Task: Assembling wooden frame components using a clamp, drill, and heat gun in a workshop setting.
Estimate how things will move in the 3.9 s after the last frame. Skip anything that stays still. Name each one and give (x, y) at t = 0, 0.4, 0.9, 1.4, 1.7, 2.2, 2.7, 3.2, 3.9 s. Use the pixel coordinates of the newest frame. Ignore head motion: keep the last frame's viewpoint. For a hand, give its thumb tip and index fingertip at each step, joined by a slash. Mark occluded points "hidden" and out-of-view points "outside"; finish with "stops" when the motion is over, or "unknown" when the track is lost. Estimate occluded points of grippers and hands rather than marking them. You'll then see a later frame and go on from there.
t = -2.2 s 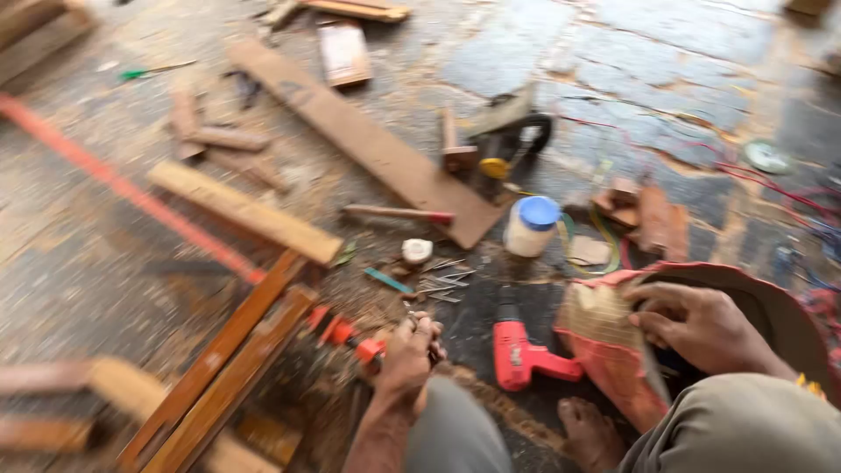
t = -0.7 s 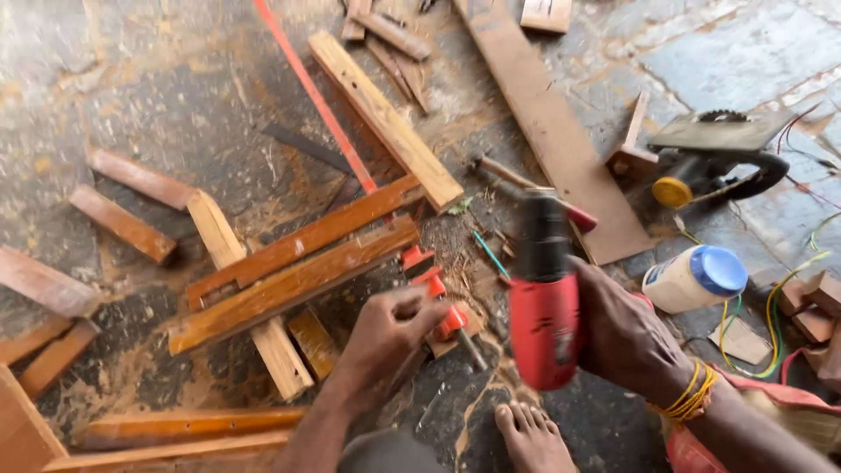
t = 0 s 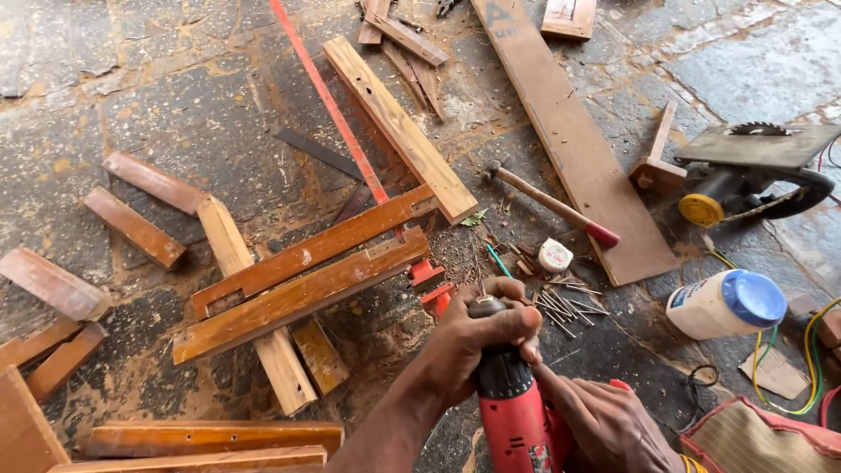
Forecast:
red power drill: (515, 410) (538, 427) (565, 432) (631, 426) (636, 425) (628, 420) (622, 416) (602, 462) (597, 455)
thin drill bit: hidden (508, 291) (478, 285) (588, 353) stops
thick steel drill bit: (444, 420) (444, 420) (444, 420) (444, 420) (444, 420) (477, 416) (528, 408) (523, 326) (493, 332)
left hand: (529, 316)/(523, 293) (570, 344)/(549, 346) (492, 287)/(502, 295) (552, 415)/(550, 420) (544, 376)/(554, 388) (444, 421)/(446, 412) (531, 401)/(522, 383) (520, 314)/(497, 300) (512, 323)/(518, 345)
right hand: (556, 430)/(538, 359) (586, 434)/(565, 375) (603, 463)/(585, 389) (667, 460)/(655, 390) (669, 460)/(663, 392) (662, 458)/(655, 386) (657, 459)/(650, 375) outside/(614, 405) (640, 468)/(608, 399)

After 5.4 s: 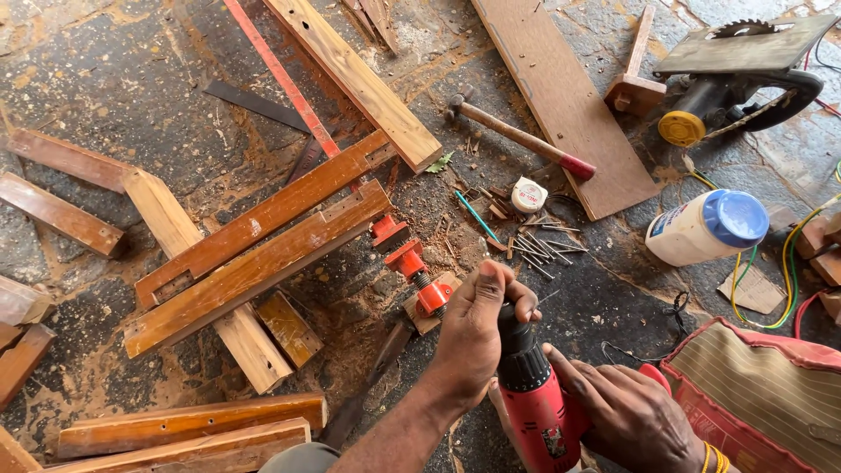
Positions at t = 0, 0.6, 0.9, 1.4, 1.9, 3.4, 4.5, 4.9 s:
red power drill: (536, 407) (542, 402) (535, 395) (536, 371) (522, 387) (598, 350) stops
thick steel drill bit: hidden (512, 257) (513, 249) (537, 242) (495, 253) (637, 285) stops
varnished wooden rail with grooved edge: (258, 269) (258, 269) (258, 269) (258, 269) (258, 269) (206, 289) (266, 313) (264, 313)
long red bar clamp: (332, 152) (332, 152) (332, 152) (332, 152) (332, 152) (332, 152) (332, 152) (349, 203)
left hand: (488, 265)/(516, 289) (487, 261)/(525, 289) (519, 305)/(551, 307) (786, 401)/(744, 359) (561, 300)/(537, 306) (266, 275)/(253, 270) (306, 312)/(310, 298) (310, 311)/(312, 295)
right hand: (574, 410)/(555, 344) (579, 397)/(566, 339) (567, 379)/(558, 345) (588, 383)/(590, 330) (565, 394)/(550, 339) unknown

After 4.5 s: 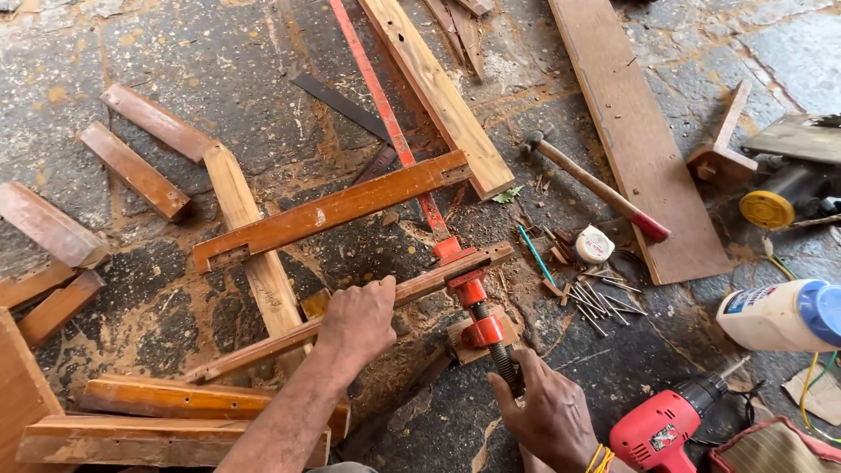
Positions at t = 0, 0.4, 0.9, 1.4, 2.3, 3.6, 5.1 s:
varnished wooden rail with grooved edge: (352, 311) (352, 312) (346, 326) (362, 333) (332, 337) (346, 312) (361, 308)
small yellowish wooden block: (317, 305) (317, 305) (317, 305) (317, 305) (300, 363) (286, 345) (286, 345)
left hand: (371, 315)/(377, 302) (375, 316)/(381, 301) (371, 328)/(370, 289) (237, 378)/(242, 361) (221, 364)/(219, 340) (419, 292)/(421, 280) (424, 294)/(421, 289)
right hand: (494, 377)/(515, 352) (516, 362)/(499, 369) (507, 368)/(511, 360) (466, 378)/(470, 359) (296, 396)/(319, 357) (518, 359)/(507, 370) (476, 361)/(487, 358)

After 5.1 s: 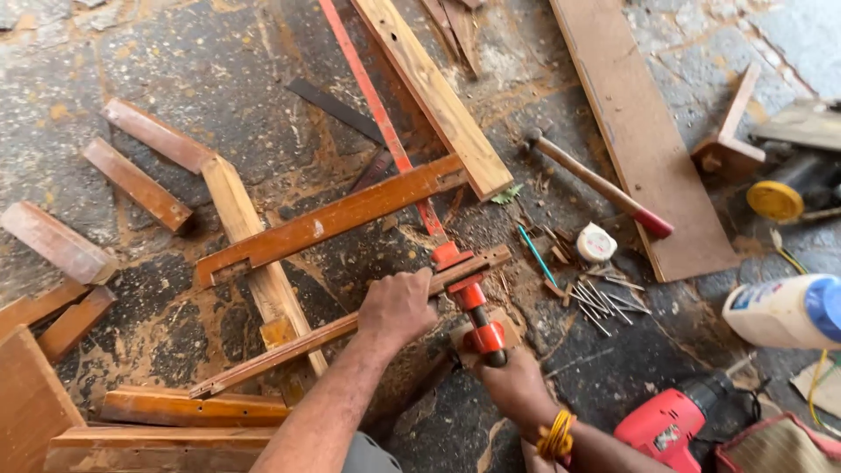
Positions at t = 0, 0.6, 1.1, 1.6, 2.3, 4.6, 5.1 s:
red power drill: (665, 427) (665, 427) (665, 427) (665, 427) (665, 427) (676, 118) (595, 162)
thick steel drill bit: (740, 365) (740, 365) (740, 365) (740, 365) (740, 365) hidden (515, 233)
varnished wooden rail with grooved edge: (352, 322) (357, 321) (361, 317) (360, 317) (358, 318) (373, 311) (371, 316)
left hand: (423, 298)/(420, 293) (421, 297)/(422, 294) (419, 299)/(421, 296) (421, 298)/(420, 293) (420, 300)/(426, 292) (431, 291)/(432, 291) (440, 291)/(435, 291)
right hand: (475, 363)/(487, 360) (476, 362)/(486, 362) (482, 361)/(487, 350) (476, 368)/(489, 360) (477, 363)/(482, 363) (836, 135)/(793, 99) (602, 191)/(593, 168)

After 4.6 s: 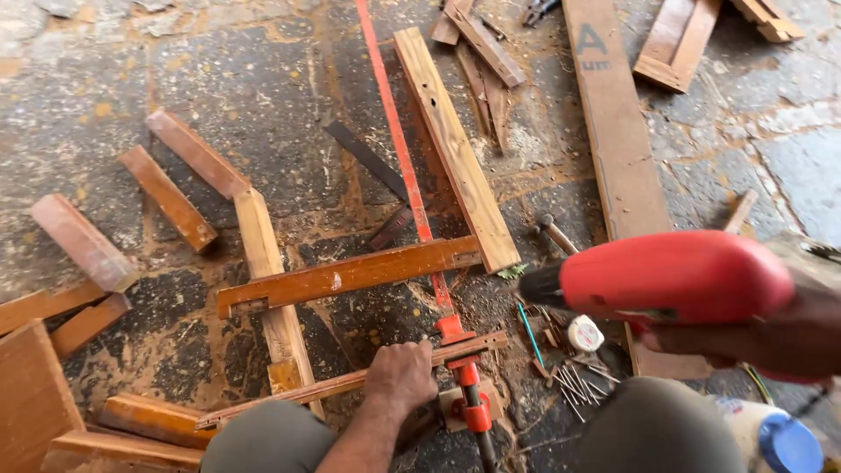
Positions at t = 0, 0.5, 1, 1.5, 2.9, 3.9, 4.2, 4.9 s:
red power drill: (664, 280) (572, 312) (559, 316) (561, 327) (566, 329) (558, 333) (565, 312) (521, 315)
left hand: (414, 369)/(414, 368) (421, 370)/(417, 369) (424, 367)/(418, 375) (425, 370)/(420, 371) (429, 372)/(420, 368) (438, 375)/(424, 371) (437, 381)/(423, 368) (430, 369)/(421, 367)
right hand: (789, 376)/(761, 320) (598, 369)/(592, 333) (579, 367)/(590, 341) (595, 371)/(583, 338) (609, 369)/(592, 330) (597, 373)/(582, 325) (608, 367)/(602, 330) (563, 351)/(570, 330)

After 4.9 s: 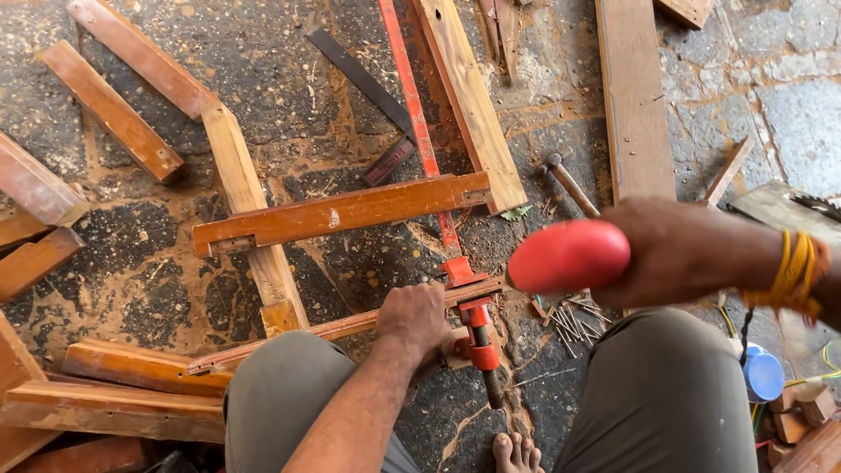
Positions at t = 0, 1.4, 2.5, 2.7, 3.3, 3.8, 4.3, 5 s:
red power drill: (570, 259) (620, 251) (602, 253) (593, 247) (593, 261) (602, 260) (595, 262) (619, 259)
right hand: (606, 297)/(614, 275) (635, 310)/(618, 262) (619, 307)/(621, 286) (617, 293)/(616, 272) (624, 307)/(616, 264) (639, 306)/(640, 270) (621, 306)/(608, 255) (630, 310)/(619, 276)

